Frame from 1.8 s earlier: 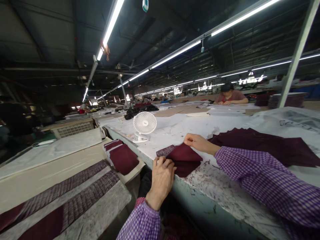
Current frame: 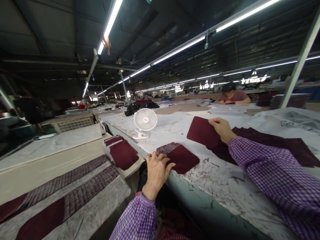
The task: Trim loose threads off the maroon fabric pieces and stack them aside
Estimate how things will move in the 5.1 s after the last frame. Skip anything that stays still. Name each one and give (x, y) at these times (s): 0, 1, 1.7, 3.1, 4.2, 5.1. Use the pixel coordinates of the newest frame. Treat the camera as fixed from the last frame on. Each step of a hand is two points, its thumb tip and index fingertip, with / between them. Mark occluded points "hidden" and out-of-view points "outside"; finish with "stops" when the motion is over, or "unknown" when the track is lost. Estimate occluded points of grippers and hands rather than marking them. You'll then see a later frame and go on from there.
maroon fabric piece: hidden (192, 148) (180, 164) (183, 172) (186, 171) (185, 170)
left hand: (175, 164)/(171, 161) (153, 132)/(158, 134) (168, 147)/(173, 149) (178, 154)/(182, 153) (180, 154)/(184, 156) (174, 155)/(178, 157)

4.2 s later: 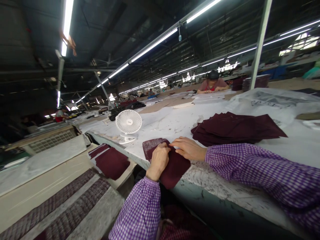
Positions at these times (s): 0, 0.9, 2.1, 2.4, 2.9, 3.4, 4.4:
maroon fabric piece: (174, 167) (170, 167) (156, 175) (154, 177) (152, 178) (158, 173) (233, 127)
left hand: (168, 151)/(173, 152) (163, 153)/(167, 154) (152, 160)/(153, 161) (152, 161)/(154, 162) (149, 161)/(152, 163) (151, 169)/(153, 160) (150, 153)/(153, 156)
right hand: (176, 150)/(170, 148) (176, 149)/(170, 149) (171, 152)/(159, 156) (170, 153)/(156, 158) (169, 153)/(154, 160) (168, 157)/(160, 153) (184, 128)/(182, 127)

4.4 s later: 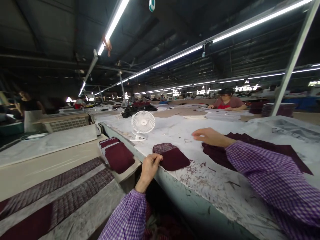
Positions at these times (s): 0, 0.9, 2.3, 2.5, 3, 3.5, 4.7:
maroon fabric piece: (174, 159) (173, 161) (174, 159) (174, 160) (173, 159) (200, 128) (175, 171)
left hand: (161, 156)/(162, 160) (161, 163)/(164, 161) (165, 161)/(166, 161) (167, 163)/(165, 164) (162, 159)/(164, 160) (162, 159)/(164, 160) (167, 152)/(168, 151)
right hand: (197, 140)/(195, 138) (169, 160)/(176, 164) (171, 151)/(175, 157) (174, 147)/(176, 154) (172, 148)/(174, 151) (203, 122)/(204, 126) (182, 157)/(177, 148)

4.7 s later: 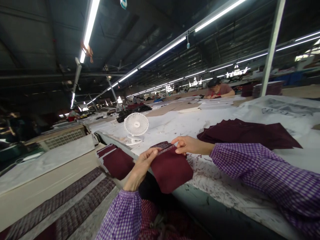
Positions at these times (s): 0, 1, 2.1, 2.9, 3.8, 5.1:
maroon fabric piece: (171, 169) (181, 171) (172, 172) (163, 176) (163, 177) (226, 136)
left hand: (159, 151)/(162, 150) (174, 155)/(180, 154) (165, 159)/(169, 161) (155, 161)/(156, 160) (157, 171)/(159, 161) (158, 161)/(160, 161)
right hand: (175, 154)/(171, 145) (185, 156)/(182, 154) (184, 156)/(177, 159) (177, 159)/(164, 161) (172, 160)/(162, 157) (211, 119)/(213, 120)

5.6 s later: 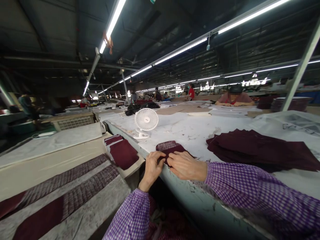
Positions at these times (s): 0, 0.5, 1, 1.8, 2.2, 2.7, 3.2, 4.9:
maroon fabric piece: (176, 155) (174, 156) (176, 156) (185, 148) (181, 149) (184, 150) (187, 148) (226, 103)
stack of maroon fabric pieces: (167, 147) (167, 147) (167, 147) (173, 159) (172, 160) (172, 161) hidden hidden
left hand: (164, 159)/(166, 156) (163, 159)/(164, 153) (162, 154)/(165, 154) (164, 149)/(165, 150) (164, 140)/(163, 142) (164, 139)/(165, 142) unknown
right hand: (171, 170)/(171, 166) (175, 154)/(177, 158) (175, 145)/(177, 147) (183, 136)/(184, 138) (177, 140)/(180, 138) (177, 140)/(179, 142) (183, 139)/(185, 140) (236, 99)/(226, 107)

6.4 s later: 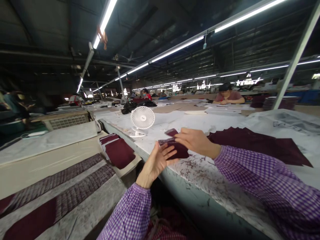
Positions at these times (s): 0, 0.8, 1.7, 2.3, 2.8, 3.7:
maroon fabric piece: (173, 134) (180, 169) (185, 169) stops
left hand: (162, 142)/(171, 145) (173, 157)/(177, 154) (180, 153)/(183, 151) stops
right hand: (179, 139)/(178, 140) (184, 160)/(191, 160) (188, 153)/(187, 152) (190, 154)/(186, 154) (191, 149)/(185, 148) (187, 152)/(184, 153)

